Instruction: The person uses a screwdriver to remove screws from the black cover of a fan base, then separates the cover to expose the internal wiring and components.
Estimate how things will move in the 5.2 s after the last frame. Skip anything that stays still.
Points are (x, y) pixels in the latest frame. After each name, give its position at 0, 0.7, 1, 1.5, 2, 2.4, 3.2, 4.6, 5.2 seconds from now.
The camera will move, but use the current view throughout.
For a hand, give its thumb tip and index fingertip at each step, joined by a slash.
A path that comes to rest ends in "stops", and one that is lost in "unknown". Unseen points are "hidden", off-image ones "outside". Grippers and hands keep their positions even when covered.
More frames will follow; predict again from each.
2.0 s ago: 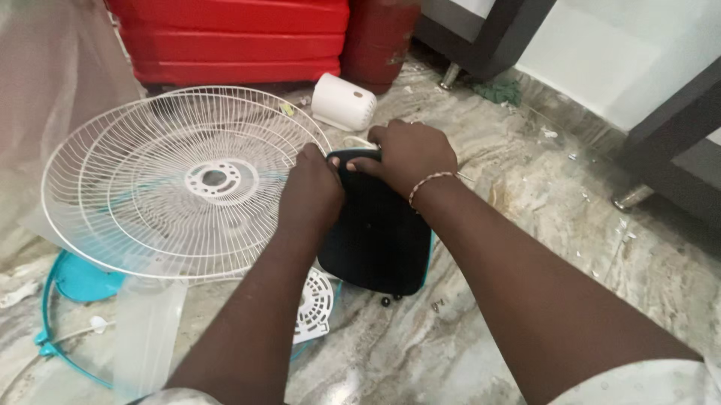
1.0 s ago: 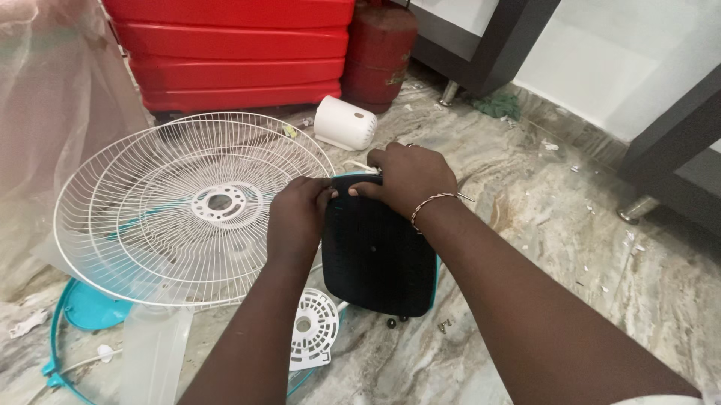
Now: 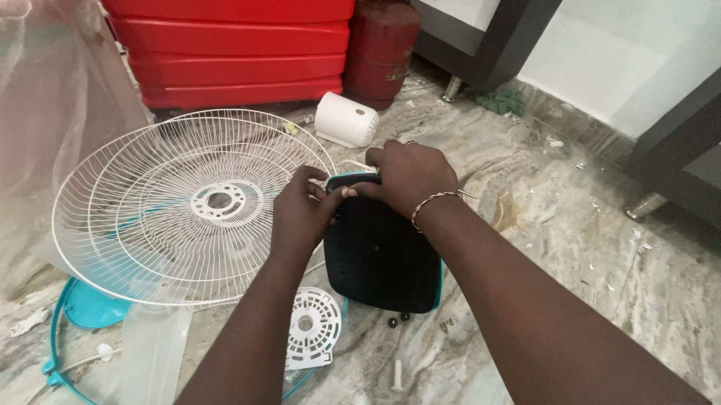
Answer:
yellow screwdriver: hidden hidden hidden (355, 153) (254, 171) (271, 181) (303, 200) (311, 191) (313, 193)
teal fan base with motor: (440, 272) (432, 251) (432, 251) (432, 251) (429, 258) (431, 261) (429, 264) stops
left hand: (345, 194)/(325, 185) (349, 194)/(342, 189) (360, 191)/(353, 183) (349, 183)/(349, 183) (287, 186)/(267, 170) (292, 188)/(297, 186) (296, 209)/(301, 199) (302, 199)/(306, 194) (311, 195)/(300, 195)
right hand: (356, 194)/(376, 167) (357, 167)/(371, 138) (383, 152)/(388, 155) (371, 137)/(377, 151) (367, 171)/(375, 152) (368, 171)/(374, 152) (367, 176)/(373, 151) stops

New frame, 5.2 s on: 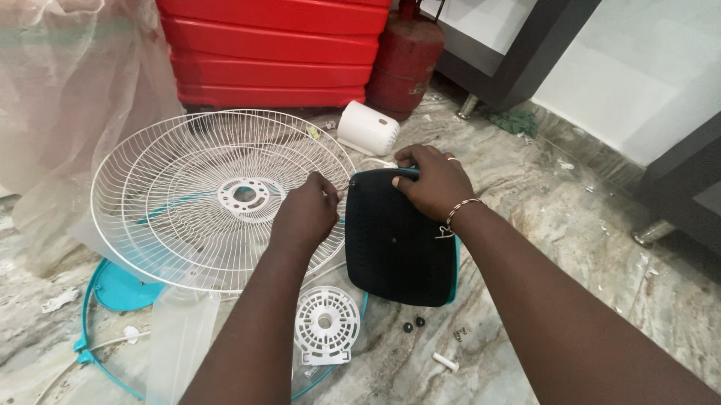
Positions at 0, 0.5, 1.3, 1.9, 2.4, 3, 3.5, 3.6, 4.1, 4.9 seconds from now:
left hand: (340, 194)/(329, 193) (334, 196)/(330, 191) (344, 201)/(332, 191) (339, 189)/(327, 198) (339, 194)/(326, 202) (340, 192)/(329, 194) (340, 193)/(330, 196) (338, 191)/(328, 195) (358, 190)/(327, 182) (355, 192)/(346, 209)

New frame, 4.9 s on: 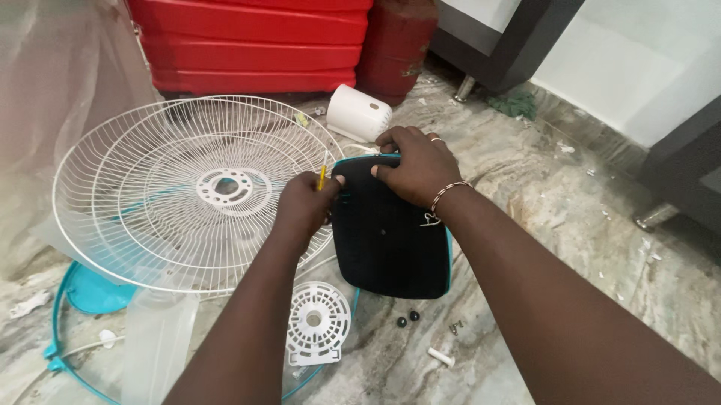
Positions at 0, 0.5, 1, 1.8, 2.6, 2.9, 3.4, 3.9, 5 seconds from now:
black fan base cover: (390, 228) (384, 215) (384, 215) (384, 215) (384, 215) (384, 215) (389, 223) (388, 226) (390, 229)
yellow screwdriver: (322, 177) (388, 236) (406, 294) (398, 294) (403, 298) (394, 242) (387, 186) (396, 182) (397, 185)
teal fan base with motor: (449, 243) (441, 184) (441, 184) (441, 184) (441, 184) (441, 184) (440, 229) (434, 214) (435, 224)
left hand: (341, 180)/(332, 198) (410, 260)/(399, 257) (419, 327)/(415, 319) (411, 327)/(413, 321) (396, 314)/(407, 292) (401, 253)/(388, 238) (382, 194)/(376, 180) (393, 188)/(385, 177) (384, 191)/(382, 178)
right hand: (375, 174)/(382, 144) (425, 194)/(423, 176) (435, 303)/(423, 299) (429, 334)/(426, 324) (453, 308)/(447, 307) (481, 225)/(479, 203) (423, 187)/(412, 146) (421, 192)/(410, 156) (422, 191)/(411, 157)

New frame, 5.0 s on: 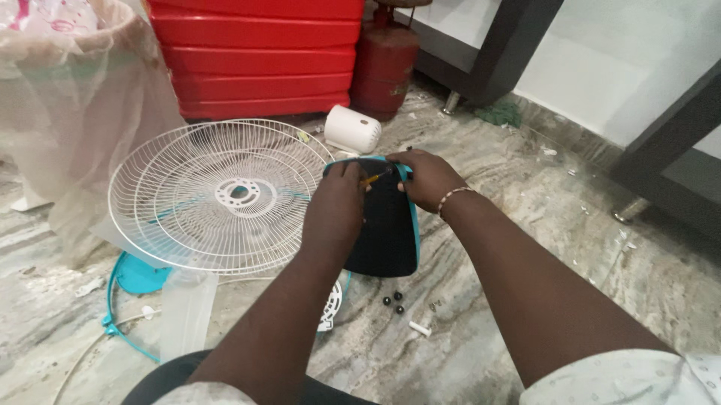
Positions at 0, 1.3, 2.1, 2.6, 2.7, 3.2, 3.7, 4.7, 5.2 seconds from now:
teal fan base with motor: (413, 214) (419, 227) stops
left hand: (361, 184)/(360, 174) (373, 187)/(361, 182) (386, 184)/(368, 178) (387, 186)/(371, 184) (393, 191)/(374, 174) (377, 186)/(362, 187) (374, 179)/(374, 192) (382, 193)/(374, 206) (375, 183)/(363, 185)

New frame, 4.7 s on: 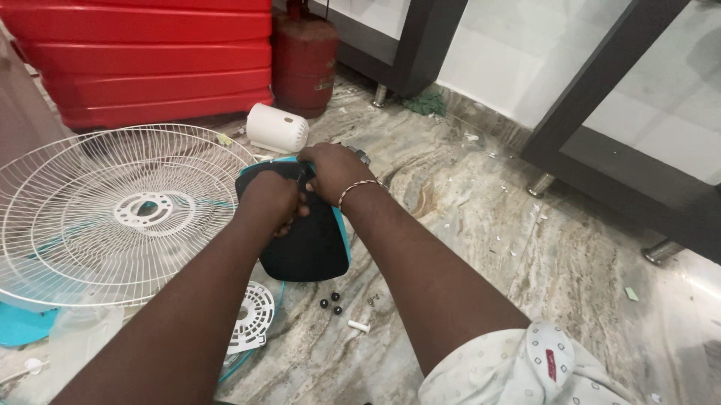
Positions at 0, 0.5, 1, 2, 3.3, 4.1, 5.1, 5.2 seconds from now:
yellow screwdriver: hidden hidden hidden hidden (287, 173) (291, 161) (266, 172) (266, 174)
left hand: (301, 196)/(295, 210) (291, 186)/(279, 190) (291, 181)/(277, 190) (289, 185)/(276, 190) (299, 180)/(279, 185) (305, 165)/(295, 183) (302, 171)/(291, 172) (298, 172)/(293, 178)
right hand: (312, 188)/(301, 161) (312, 189)/(302, 163) (309, 191)/(301, 162) (307, 190)/(300, 162) (310, 188)/(299, 162) (306, 174)/(295, 166) (303, 182)/(292, 163) (303, 183)/(293, 164)

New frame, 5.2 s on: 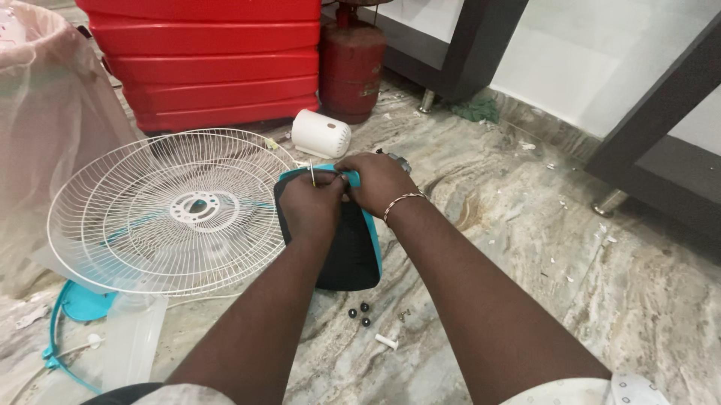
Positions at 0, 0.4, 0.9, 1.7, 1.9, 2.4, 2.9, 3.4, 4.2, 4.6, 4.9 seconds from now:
black fan base cover: (346, 240) (347, 241) (351, 242) (340, 238) (342, 238) (340, 234) (333, 235) (327, 259) (329, 252) stops
yellow screwdriver: (313, 178) (323, 165) (325, 191) (327, 230) (326, 214) (322, 171) (300, 206) (290, 230) (351, 261) stops
teal fan base with motor: (372, 228) (370, 230) (370, 229) (371, 228) (371, 227) (369, 222) (333, 167) (329, 181) (343, 180) stops
left hand: (344, 177)/(339, 183) (345, 169)/(327, 177) (344, 174)/(338, 189) (343, 176)/(340, 197) (350, 179)/(337, 188) (339, 193)/(325, 193) (320, 221)/(297, 210) (310, 242)/(300, 237) (378, 282)/(370, 277) (382, 282)/(375, 280) (376, 271)/(367, 283)
right hand: (347, 188)/(339, 168) (352, 185)/(338, 168) (356, 185)/(338, 168) (347, 195)/(339, 167) (352, 192)/(338, 166) (347, 195)/(339, 163) (351, 199)/(341, 157) (359, 208)/(364, 162) (383, 288)/(380, 278) (387, 283)/(382, 281) (403, 291)/(402, 292)

